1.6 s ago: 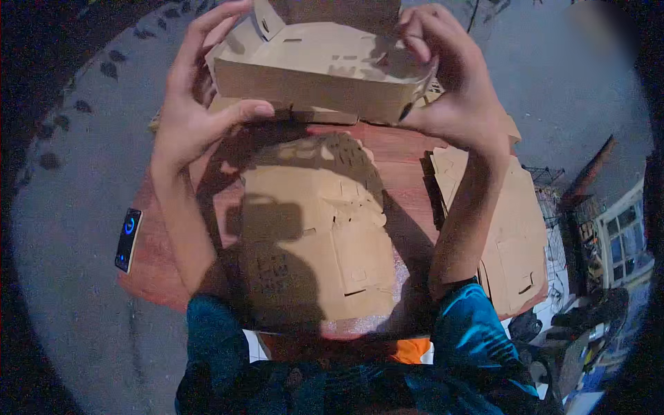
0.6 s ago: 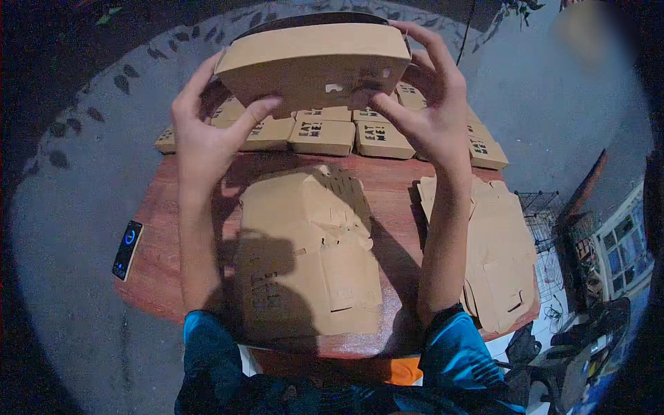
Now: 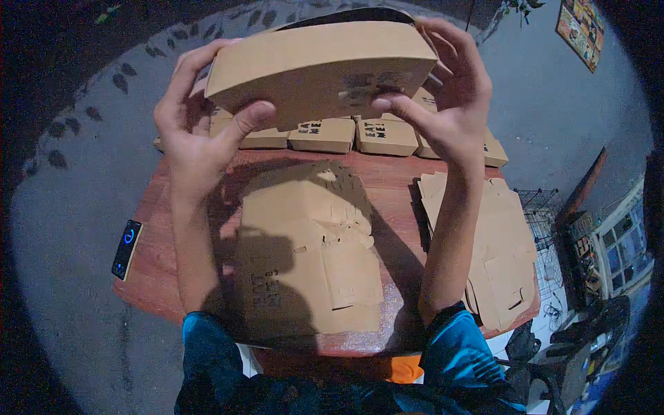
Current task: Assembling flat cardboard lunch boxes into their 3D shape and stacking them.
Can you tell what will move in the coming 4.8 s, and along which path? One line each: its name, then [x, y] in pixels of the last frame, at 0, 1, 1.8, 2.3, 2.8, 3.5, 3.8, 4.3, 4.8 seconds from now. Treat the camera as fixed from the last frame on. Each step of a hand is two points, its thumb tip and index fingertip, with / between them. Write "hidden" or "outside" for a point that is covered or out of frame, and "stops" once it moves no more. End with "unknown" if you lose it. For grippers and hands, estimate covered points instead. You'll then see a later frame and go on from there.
brown cardboard EAT ME lunch box: [322, 71] [319, 91] [295, 103] [289, 112] [332, 147] [262, 92] [196, 107] [209, 126] [207, 107]
left hand: [273, 109]/[236, 46] [241, 103]/[213, 41] [207, 53]/[236, 25] [163, 104]/[216, 43] [300, 134]/[307, 89] [236, 110]/[219, 62] [192, 116]/[179, 108] [216, 138]/[195, 129] [220, 114]/[205, 103]
right hand: [380, 88]/[413, 23] [381, 123]/[416, 22] [411, 46]/[376, 27] [407, 55]/[370, 29] [422, 51]/[384, 48] [425, 50]/[425, 14] [476, 74]/[486, 25] [484, 85]/[498, 44] [494, 80]/[515, 52]

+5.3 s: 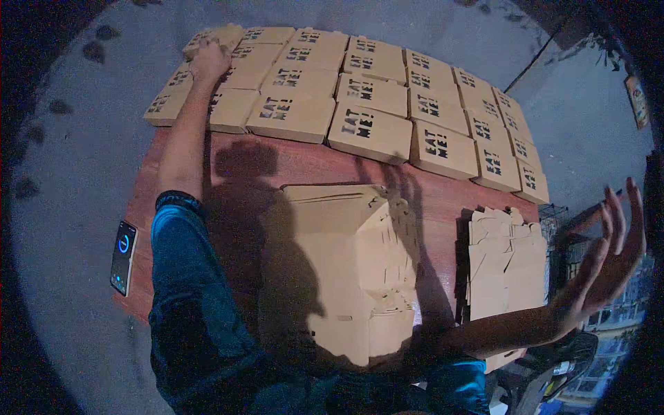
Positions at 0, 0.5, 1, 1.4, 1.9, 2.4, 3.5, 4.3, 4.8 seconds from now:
brown cardboard EAT ME lunch box: [213, 39] [215, 35] [214, 32] [218, 30] [220, 28] [215, 37] stops
brown cardboard EAT ME lunch box: [337, 285] [337, 285] [337, 285] [337, 285] [337, 285] [337, 285] [337, 285] [339, 299] [332, 278]
left hand: [228, 52]/[215, 38] [244, 42]/[232, 30] [238, 40]/[225, 32] [244, 41]/[227, 19] [240, 39]/[225, 26] [267, 63]/[260, 34] [355, 366]/[372, 320] [354, 382]/[367, 336] [243, 285]/[239, 266]
right hand: [610, 239]/[631, 195] [374, 207]/[364, 187] [378, 214]/[369, 193] [377, 219]/[369, 200] [386, 232]/[376, 223] [376, 217]/[376, 195] [624, 282]/[626, 315] [628, 269]/[633, 248] [624, 254]/[633, 260]

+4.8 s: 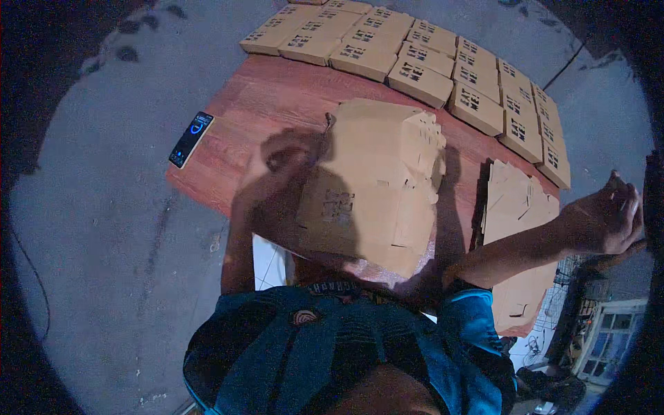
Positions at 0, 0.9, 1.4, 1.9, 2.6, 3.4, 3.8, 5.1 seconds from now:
brown cardboard EAT ME lunch box: [370, 185] [373, 186] [373, 186] [373, 186] [373, 188] [382, 183] [360, 54] [410, 35]
left hand: [299, 161]/[300, 147] [218, 134]/[196, 118] [247, 139]/[231, 109] [343, 259]/[366, 218] [348, 257]/[382, 223] [356, 202]/[372, 186] [296, 36]/[300, 26] [323, 13]/[333, 7]
right hand: [622, 184]/[630, 185] [622, 189]/[633, 183] [627, 197]/[630, 186] [627, 193]/[630, 181] [622, 185]/[628, 188] [622, 184]/[630, 186] [617, 164]/[617, 154] [503, 95]/[509, 81]

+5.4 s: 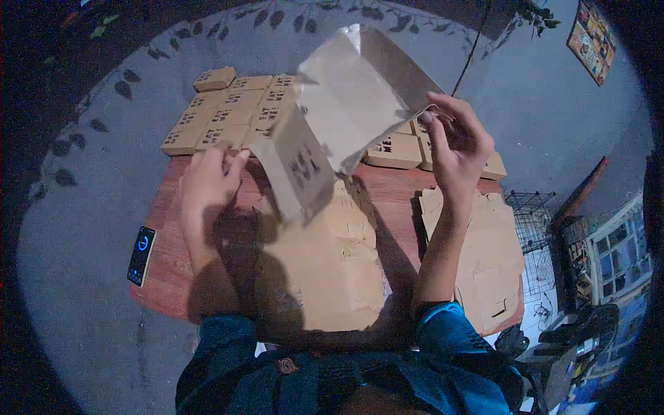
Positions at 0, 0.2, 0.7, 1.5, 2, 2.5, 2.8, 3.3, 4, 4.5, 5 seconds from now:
brown cardboard EAT ME lunch box: [327, 124] [336, 153] [333, 166] [332, 188] [340, 214] [331, 183] [337, 177] [345, 167] [350, 153] [289, 148] [305, 143]
left hand: [234, 156]/[224, 149] [278, 162]/[273, 138] [323, 172]/[329, 157] [318, 179]/[326, 156] [332, 189]/[326, 136] [311, 158]/[295, 99] [300, 154]/[313, 116] [335, 195]/[319, 140] [329, 194]/[330, 169] [322, 189]/[315, 164] [322, 188]/[312, 163]
right hand: [425, 118]/[428, 98] [416, 132]/[407, 101] [359, 152]/[368, 138] [345, 163]/[350, 148] [349, 154]/[356, 140] [325, 211]/[315, 141] [320, 217]/[324, 179] [341, 216]/[354, 188] [344, 183]/[361, 166] [342, 172]/[352, 157] [367, 181]/[356, 163]

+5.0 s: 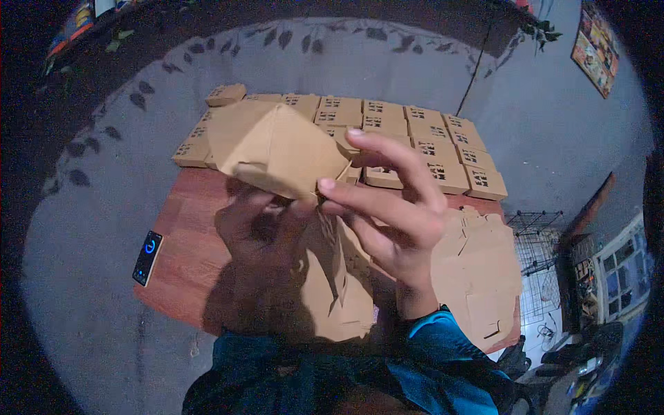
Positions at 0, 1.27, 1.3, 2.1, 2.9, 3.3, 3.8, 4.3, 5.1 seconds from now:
brown cardboard EAT ME lunch box: [296, 166] [341, 130] [341, 126] [349, 120] [281, 119] [276, 120] [265, 126] [257, 150] [253, 154]
left hand: [304, 208]/[296, 185] [286, 197]/[296, 157] [280, 208]/[287, 166] [330, 224]/[328, 208] [315, 154]/[311, 142] [323, 158]/[319, 154] [323, 158]/[319, 155] [321, 164]/[311, 146] [323, 157]/[313, 147]
right hand: [345, 203]/[329, 187] [396, 146]/[401, 99] [399, 144]/[404, 97] [408, 130]/[424, 89] [345, 142]/[342, 123] [336, 156]/[344, 115] [340, 153]/[356, 115] [344, 155]/[360, 118] [342, 145]/[343, 136]

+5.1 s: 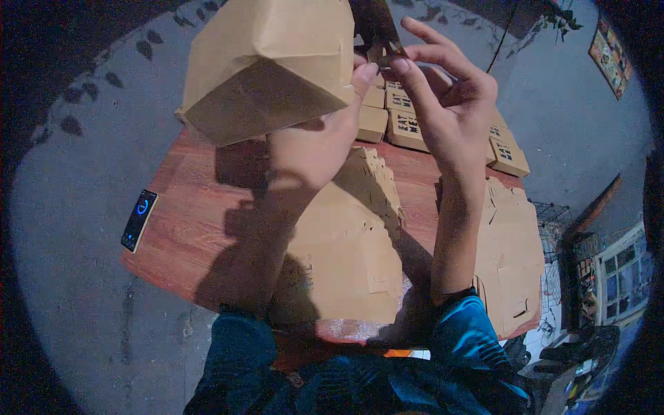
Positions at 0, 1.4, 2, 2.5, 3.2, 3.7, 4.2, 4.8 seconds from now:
brown cardboard EAT ME lunch box: [285, 64] [286, 71] [278, 69] [274, 71] [291, 94] [289, 105] [278, 95] [248, 85]
left hand: [373, 74]/[357, 66] [375, 68]/[354, 47] [363, 66]/[354, 50] [363, 63]/[346, 40] [382, 105]/[371, 84] [374, 97]/[369, 83] [361, 62]/[352, 53] [339, 58]/[326, 39]
right hand: [397, 60]/[398, 53] [395, 60]/[393, 49] [394, 61]/[392, 49] [397, 62]/[393, 50] [398, 61]/[399, 44] [393, 51]/[392, 49] [396, 51]/[392, 50] [366, 72]/[380, 35]

